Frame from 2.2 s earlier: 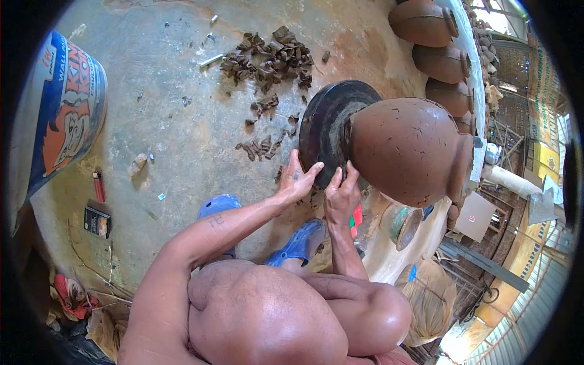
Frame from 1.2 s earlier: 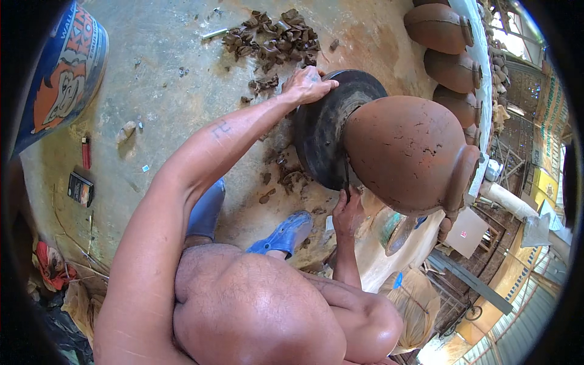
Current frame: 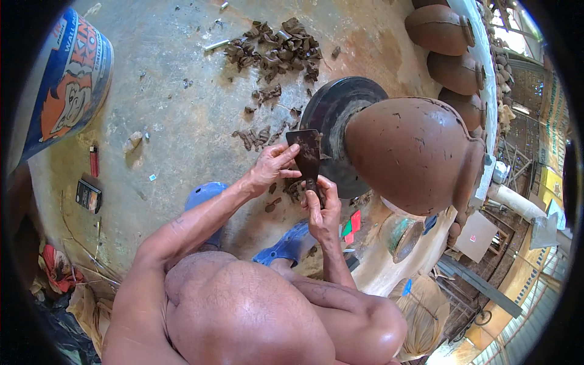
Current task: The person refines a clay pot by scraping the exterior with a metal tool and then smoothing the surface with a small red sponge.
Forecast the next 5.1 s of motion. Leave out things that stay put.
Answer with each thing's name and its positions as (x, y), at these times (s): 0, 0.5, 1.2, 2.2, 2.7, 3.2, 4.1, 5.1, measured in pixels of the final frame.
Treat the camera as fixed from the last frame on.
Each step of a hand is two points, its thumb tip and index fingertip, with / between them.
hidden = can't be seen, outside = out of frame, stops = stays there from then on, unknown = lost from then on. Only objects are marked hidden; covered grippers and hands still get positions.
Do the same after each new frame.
wide metal scraper: (306, 154) (351, 155) (348, 155) (348, 168) (310, 152) (338, 170) (336, 173) (355, 155)
left hand: (294, 146)/(303, 148) (318, 148)/(304, 130) (322, 167)/(301, 156) (331, 102)/(314, 90) (309, 104)/(305, 105) (308, 131)/(296, 113) (305, 130)/(295, 126) (320, 172)/(306, 163)
right hand: (308, 191)/(313, 177) (342, 182)/(355, 171) (341, 178)/(349, 169) (340, 190)/(349, 180) (311, 182)/(318, 167) (337, 193)/(345, 182) (329, 200)/(338, 190) (341, 183)/(356, 175)

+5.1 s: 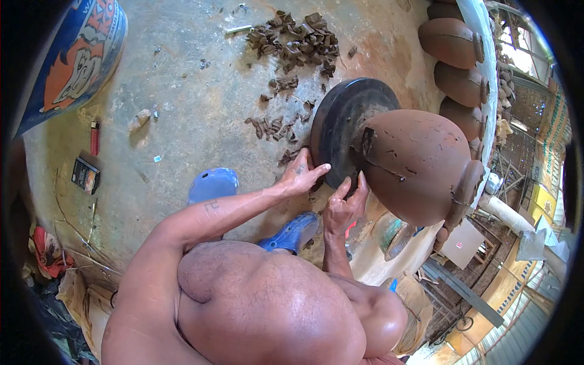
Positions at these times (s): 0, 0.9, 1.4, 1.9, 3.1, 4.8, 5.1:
black pottery turntable: (339, 126) (339, 131) (336, 133) (333, 138) (338, 128) (346, 128) (344, 128)
wide metal scraper: (363, 153) (353, 164) (357, 183) (351, 180) (347, 165) (336, 168) (352, 169)
left hand: (325, 167)/(311, 157) (331, 116)/(312, 109) (359, 86)/(358, 66) (336, 125)/(357, 121) (328, 151)/(316, 136) (333, 132)/(335, 127) (330, 120)/(332, 107)
right hand: (348, 180)/(362, 172) (351, 190)/(358, 183) (363, 201)/(367, 192) (350, 200)/(355, 191) (337, 197)/(347, 181) (341, 189)/(348, 179) (343, 187)/(353, 180)

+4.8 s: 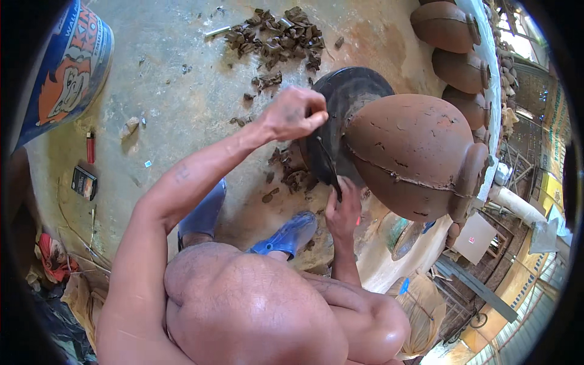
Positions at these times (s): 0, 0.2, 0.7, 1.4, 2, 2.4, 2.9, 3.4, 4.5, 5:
brown clay pot: (413, 157) (416, 158) (414, 151) (395, 143) (373, 125) (381, 128) (390, 125) (386, 122) (376, 133) (385, 127)
black pottery turntable: (336, 120) (334, 121) (338, 109) (308, 137) (284, 139) (288, 144) (296, 149) (294, 153) (282, 152) (289, 144)
wide metal scraper: (329, 164) (347, 165) (302, 126) (468, 239) (466, 176) (464, 190) (466, 187) (467, 185) (460, 199) (463, 196)
left hand: (322, 126)/(325, 121) (318, 113)/(318, 100) (293, 131)/(296, 131) (301, 80)/(298, 64) (320, 69)/(321, 61) (303, 85)/(297, 80) (294, 114)/(280, 103) (285, 121)/(276, 129) (282, 128)/(277, 126) (296, 84)/(284, 92)
right hand: (337, 186)/(343, 176) (339, 184)/(349, 176) (303, 167)/(313, 155) (460, 242)/(471, 227) (466, 192)/(472, 183) (464, 206)/(467, 197) (467, 201)/(472, 193) (467, 201)/(471, 193) (460, 214)/(465, 207) (464, 212)/(468, 205)

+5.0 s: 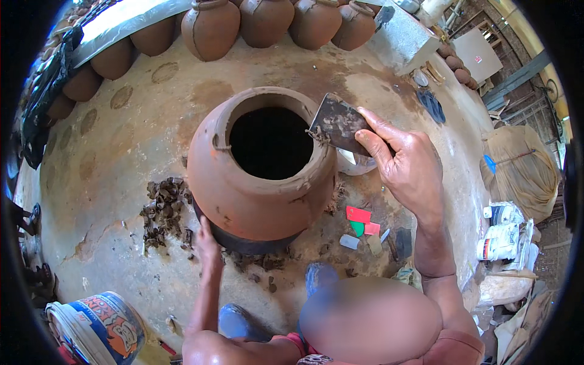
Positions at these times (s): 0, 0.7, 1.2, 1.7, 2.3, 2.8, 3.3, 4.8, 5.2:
brown clay pot: (262, 164) (256, 169) (266, 170) (260, 159) (256, 168) (271, 168) (258, 156) (253, 174) (238, 173)
black pottery turntable: (248, 245) (258, 249) (244, 247) (254, 242) (256, 249) (232, 240) (254, 242) (246, 255) (290, 224)
wide metal scraper: (340, 125) (317, 125) (341, 137) (342, 118) (319, 130) (335, 136) (320, 127) (371, 209) (404, 244)
left hand: (203, 218)/(211, 222) (228, 235)/(232, 234) (200, 218)/(207, 222) (227, 233)/(230, 233) (237, 238)/(242, 239) (256, 245)/(258, 249) (270, 252)/(275, 259) (201, 225)/(201, 219) (207, 243)/(213, 239)
right hand: (359, 136)/(365, 113) (345, 133)/(347, 108) (358, 145)/(364, 119) (362, 128)/(368, 107) (346, 139)/(351, 115) (360, 144)/(362, 119) (345, 133)/(354, 111) (377, 218)/(380, 216) (401, 254)/(405, 250)

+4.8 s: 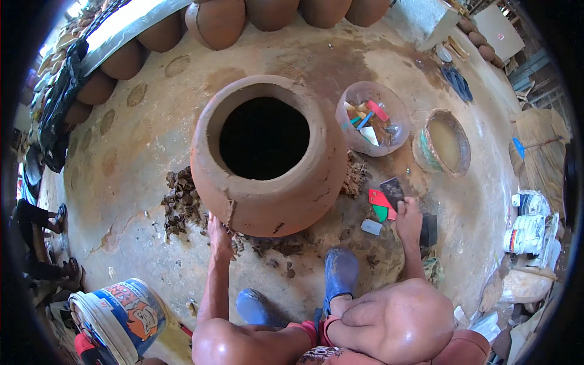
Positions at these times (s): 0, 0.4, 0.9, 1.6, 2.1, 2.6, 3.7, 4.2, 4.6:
brown clay pot: (268, 156) (252, 156) (221, 154) (246, 151) (276, 145) (267, 146) (278, 146) (271, 143) (227, 145)
black pottery turntable: (265, 239) (311, 207) (279, 190) (299, 209) (290, 227) stops
wide metal scraper: (393, 193) (428, 231) (432, 216) stops
small red smoothing pad: (392, 214) (392, 214) (392, 214) (402, 215) (373, 185) (315, 184) (332, 200) (364, 177) (350, 183)
left hand: (218, 210)/(219, 204) (225, 227)/(232, 223) (212, 223)/(215, 220) (234, 225)/(237, 227) (197, 199)/(160, 170) (291, 222)/(198, 158) (291, 218)/(192, 168) (229, 208)/(146, 132) (168, 191)/(141, 146)
right hand: (401, 202)/(404, 199) (425, 241)/(429, 237) (435, 227)/(441, 223) (399, 218)/(403, 213) (379, 192)/(372, 172) (326, 200)/(306, 180) (332, 214)/(323, 206) (354, 182)/(354, 172) (287, 192)/(292, 181)

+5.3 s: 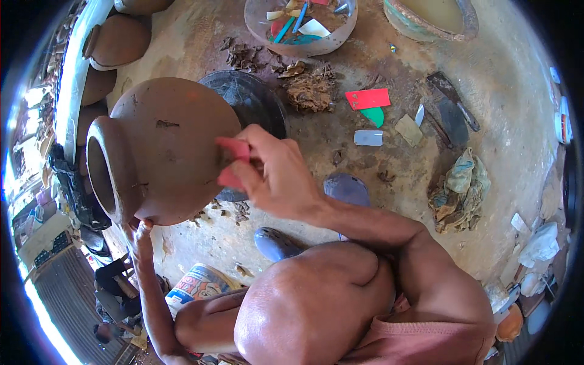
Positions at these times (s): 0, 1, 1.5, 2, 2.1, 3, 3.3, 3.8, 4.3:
brown clay pot: (164, 151) (153, 155) (152, 161) (146, 171) (146, 173) (147, 185) (147, 181) (150, 182) (160, 169)
black pottery turntable: (255, 111) (255, 111) (255, 111) (234, 177) (231, 188) (218, 222) stops
small red smoothing pad: (233, 162) (249, 84) (146, 112) (164, 30) (164, 53) (188, 209) (211, 203) (231, 192) (255, 135)
left hand: (145, 223)/(127, 196) (170, 209)/(128, 183) (158, 213)/(123, 175) (180, 219)/(132, 202) (180, 225)/(131, 206) (205, 218)/(123, 201) (206, 212)/(123, 201) (207, 215)/(128, 201) (189, 221)/(122, 213)
right hand: (237, 165)/(233, 152) (252, 87)/(254, 69) (141, 103)/(147, 98) (157, 29)/(172, 11) (161, 64)/(168, 31) (213, 214)/(185, 211) (238, 207)/(204, 208) (253, 199)/(226, 203) (265, 135)/(251, 127)

